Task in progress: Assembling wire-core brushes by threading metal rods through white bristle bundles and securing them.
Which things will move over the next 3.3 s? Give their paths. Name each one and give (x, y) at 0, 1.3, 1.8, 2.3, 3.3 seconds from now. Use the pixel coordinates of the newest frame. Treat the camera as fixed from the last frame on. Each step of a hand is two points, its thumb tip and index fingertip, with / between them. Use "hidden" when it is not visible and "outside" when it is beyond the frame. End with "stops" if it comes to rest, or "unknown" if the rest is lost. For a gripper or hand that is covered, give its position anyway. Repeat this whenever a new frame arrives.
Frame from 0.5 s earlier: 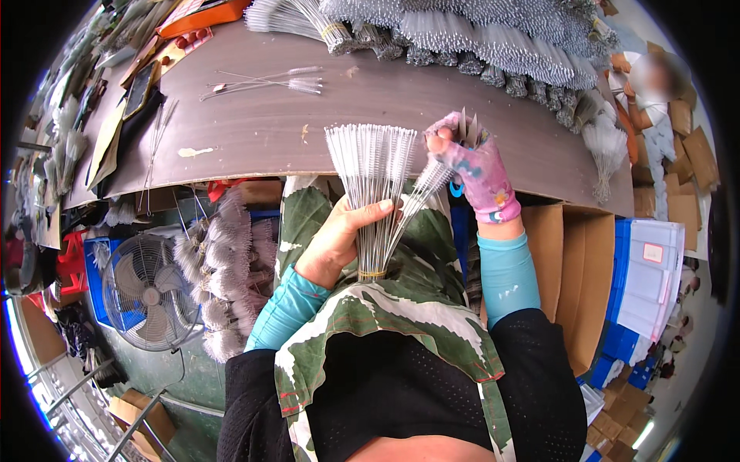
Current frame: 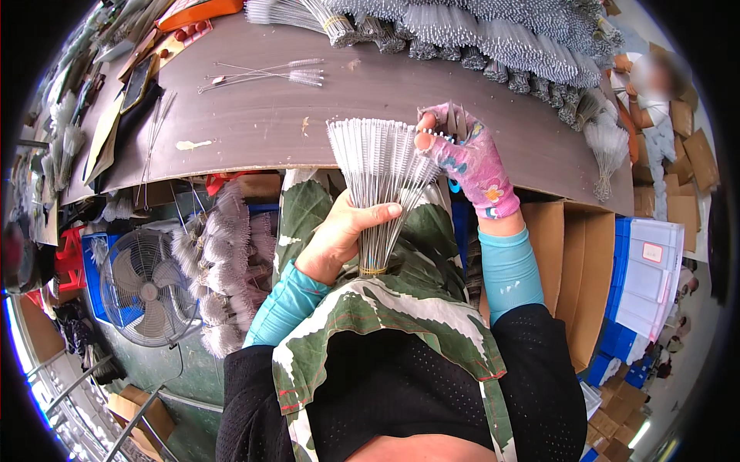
banded bundle of white-bristle wire brushes: (377, 187) (370, 189) (359, 189) (361, 190) (365, 189)
left hand: (396, 207)/(399, 185) (389, 208)/(393, 187) (379, 202)/(380, 186) (379, 203)/(384, 189) (385, 207)/(388, 190)
right hand: (419, 139)/(428, 131) (430, 141)/(428, 125) (432, 150)/(433, 139) (427, 146)/(412, 125) (412, 145)/(404, 118)

